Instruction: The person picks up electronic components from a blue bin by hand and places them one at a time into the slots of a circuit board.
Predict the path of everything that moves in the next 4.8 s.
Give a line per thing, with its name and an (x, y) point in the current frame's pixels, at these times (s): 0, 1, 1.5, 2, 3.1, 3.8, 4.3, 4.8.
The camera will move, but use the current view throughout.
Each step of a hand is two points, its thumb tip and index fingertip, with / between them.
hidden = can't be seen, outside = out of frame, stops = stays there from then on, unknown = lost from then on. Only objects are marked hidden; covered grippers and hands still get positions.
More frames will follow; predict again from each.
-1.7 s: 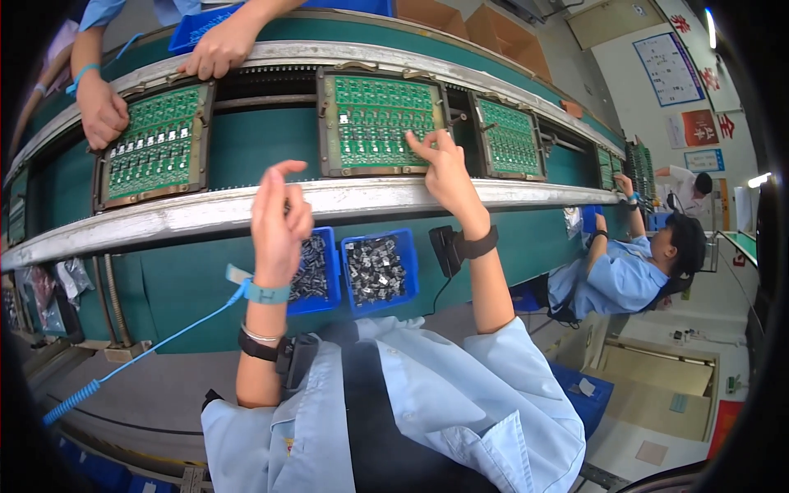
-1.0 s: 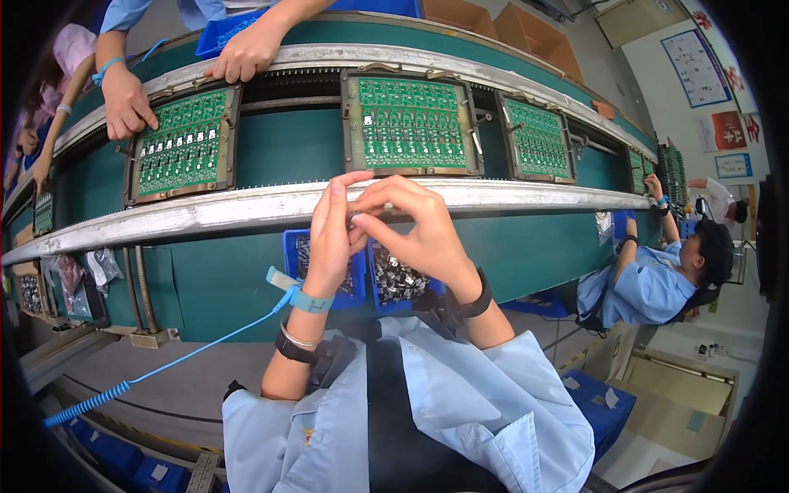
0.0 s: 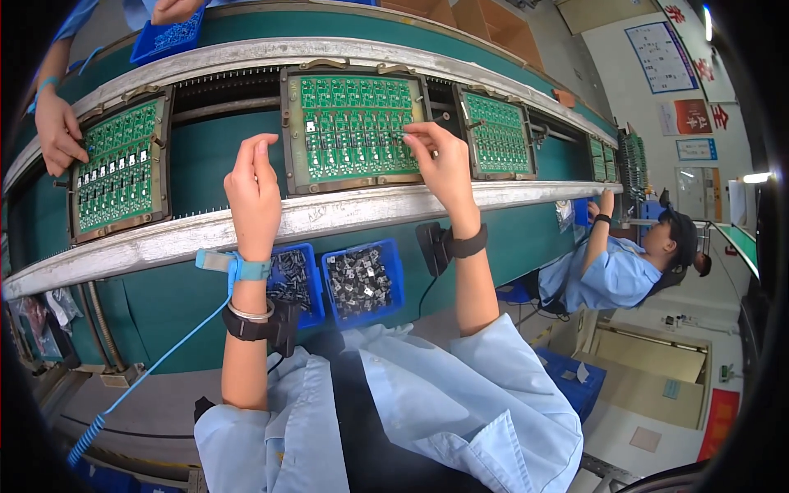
small black capacitor: hidden hidden hidden hidden hidden hidden (351, 246) (399, 167)
left hand: (261, 143)/(275, 142) (275, 141)/(283, 134) (277, 139)/(282, 132) (277, 139)/(284, 133) (311, 204)/(340, 195) (342, 210)/(366, 217) (336, 205)/(359, 237) (277, 165)/(285, 224)
right hand: (406, 140)/(405, 131) (404, 132)/(404, 130) (402, 133)/(402, 131) (403, 133)/(405, 128) (368, 230)/(355, 201) (357, 268)/(355, 256) (363, 253)/(366, 237) (402, 174)/(399, 163)

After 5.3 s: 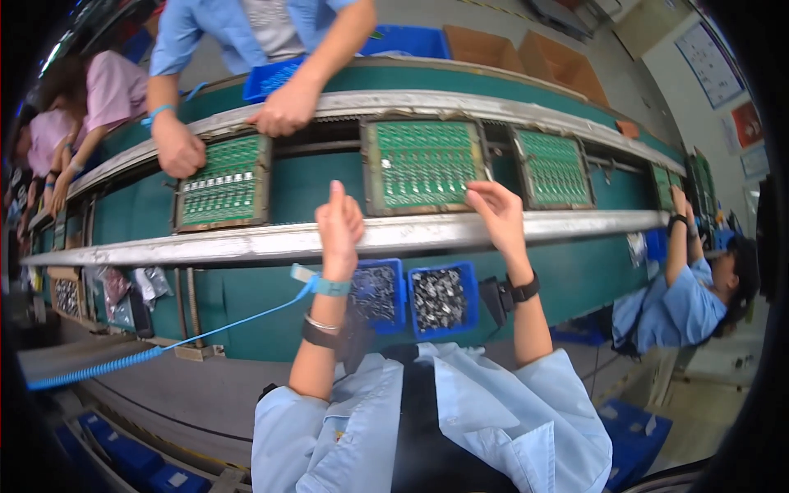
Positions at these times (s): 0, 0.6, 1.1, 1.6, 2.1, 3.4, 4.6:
small black capacitor: (466, 189) (475, 182) (480, 177) (476, 168) (475, 171) (470, 172) hidden
left hand: (331, 178)/(338, 223) (346, 174)/(349, 217) (343, 173)/(347, 217) (337, 168)/(340, 211) (347, 166)/(348, 205) (352, 172)/(358, 173) (380, 262)/(384, 266)
right hand: (469, 195)/(468, 185) (475, 185)/(473, 180) (482, 180)/(479, 174) (476, 174)/(477, 165) (476, 174)/(477, 168) (473, 171)/(476, 168) (491, 195)/(471, 176)

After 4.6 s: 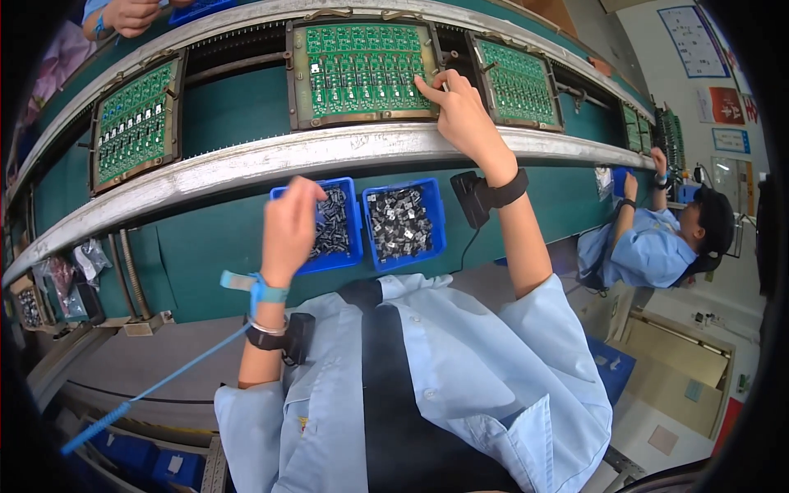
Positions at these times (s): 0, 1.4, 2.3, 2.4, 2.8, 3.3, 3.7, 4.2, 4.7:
silver USB connector: hidden (352, 61) (326, 63) (326, 64) stops
silver USB connector: hidden hidden hidden hidden (414, 210) (318, 76) (327, 62) (329, 62) (333, 70)
left hand: (313, 186)/(319, 191) (383, 238)/(388, 232) (408, 226)/(412, 220) (410, 225)/(412, 218) (410, 219)/(412, 213) (316, 80)/(315, 71) (328, 58)/(325, 53) (329, 60)/(327, 57) (331, 71)/(333, 67)
right hand: (444, 106)/(421, 85) (356, 61)/(353, 50) (332, 60)/(338, 57) (332, 63)/(336, 59) (345, 56)/(341, 50) (407, 235)/(411, 225) (400, 239)/(401, 233) (401, 237)/(401, 227) (409, 229)/(405, 215)

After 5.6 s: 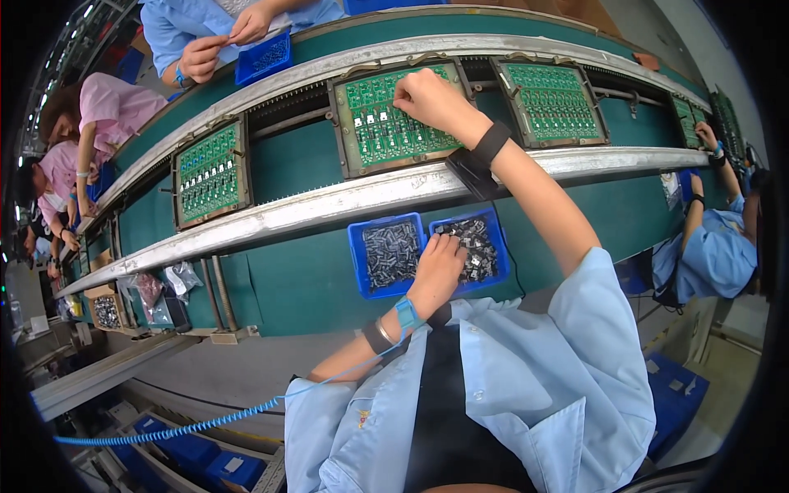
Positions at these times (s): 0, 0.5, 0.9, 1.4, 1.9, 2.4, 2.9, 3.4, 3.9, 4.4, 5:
silver USB connector: hidden hidden hidden hidden hidden hidden (466, 230) (383, 158) (391, 105) (398, 104) (401, 113)
left hand: (455, 263)/(459, 252) (458, 260)/(464, 252) (461, 260)/(467, 250) (462, 257)/(467, 251) (466, 259)/(472, 250) (464, 259)/(470, 245) (461, 238)/(463, 234) (375, 161)/(380, 151) (392, 104)/(388, 100) (395, 105)/(395, 102) (395, 116)/(398, 109)
right hand: (398, 99)/(399, 98) (402, 105)/(406, 100) (401, 102)/(406, 99) (407, 110)/(408, 111) (392, 115)/(391, 110) (393, 115)/(388, 111) (467, 155)/(460, 142) (455, 265)/(456, 254) (464, 261)/(459, 253) (479, 263)/(469, 256) (478, 260)/(473, 253)

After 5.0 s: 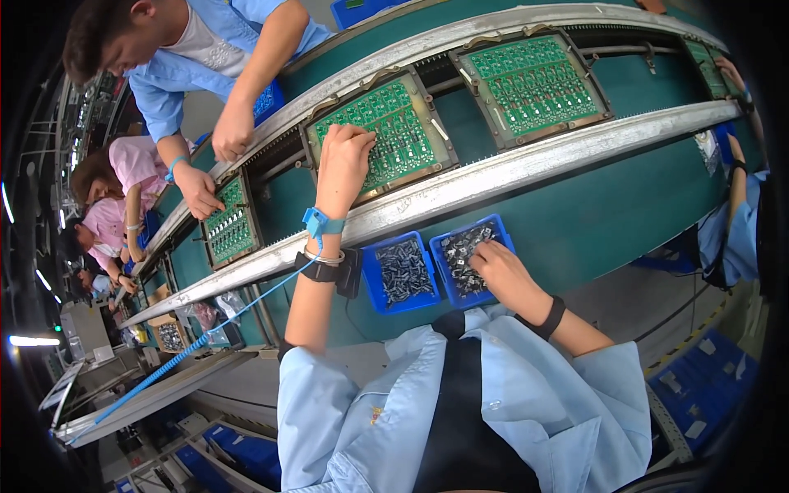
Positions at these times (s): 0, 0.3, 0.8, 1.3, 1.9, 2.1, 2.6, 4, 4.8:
silver USB connector: hidden (478, 247) (459, 161) (390, 117) (392, 125) (395, 127) (383, 133) stops
silver USB connector: hidden hidden hidden hidden hidden hidden (492, 257) (391, 118) (396, 131)
left hand: (369, 144)/(370, 136) (387, 168)/(384, 143) (490, 267)/(490, 254) (490, 263)/(495, 250) (493, 262)/(497, 252) (493, 262)/(497, 254) (489, 265)/(492, 256) (386, 119)/(385, 116) (389, 132)/(389, 126)
right hand: (483, 270)/(478, 263) (483, 254)/(485, 249) (469, 163)/(459, 150) (398, 113)/(398, 110) (401, 121)/(401, 117) (405, 123)/(403, 119) (486, 228)/(480, 215) (481, 281)/(478, 277) (485, 284)/(477, 276)

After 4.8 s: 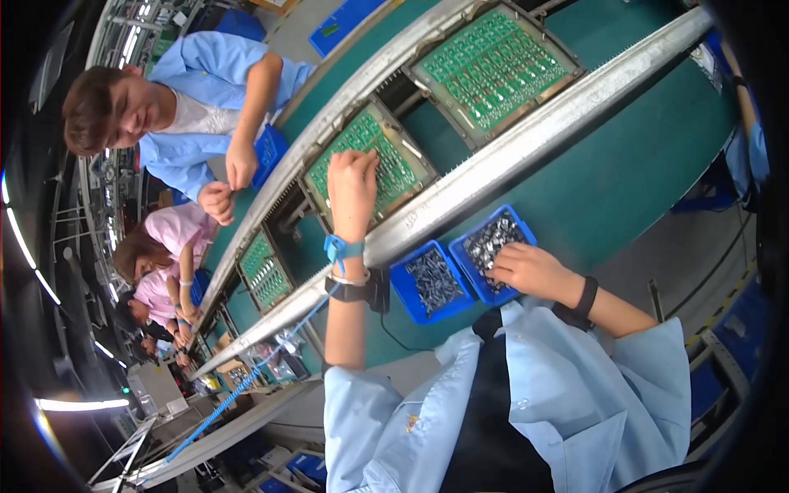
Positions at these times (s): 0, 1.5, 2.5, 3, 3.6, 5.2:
small black capacitor: hidden hidden hidden hidden (441, 242) (467, 89)
left hand: (371, 158)/(369, 152) (465, 272)/(457, 263) (465, 266)/(462, 262) (463, 272)/(461, 268) (460, 280)/(467, 273) (317, 242)/(314, 237)
right hand: (504, 278)/(494, 272) (389, 132)/(383, 128) (396, 132)/(391, 133) (415, 270)/(404, 260) (456, 252)/(441, 246) (469, 87)/(467, 84)

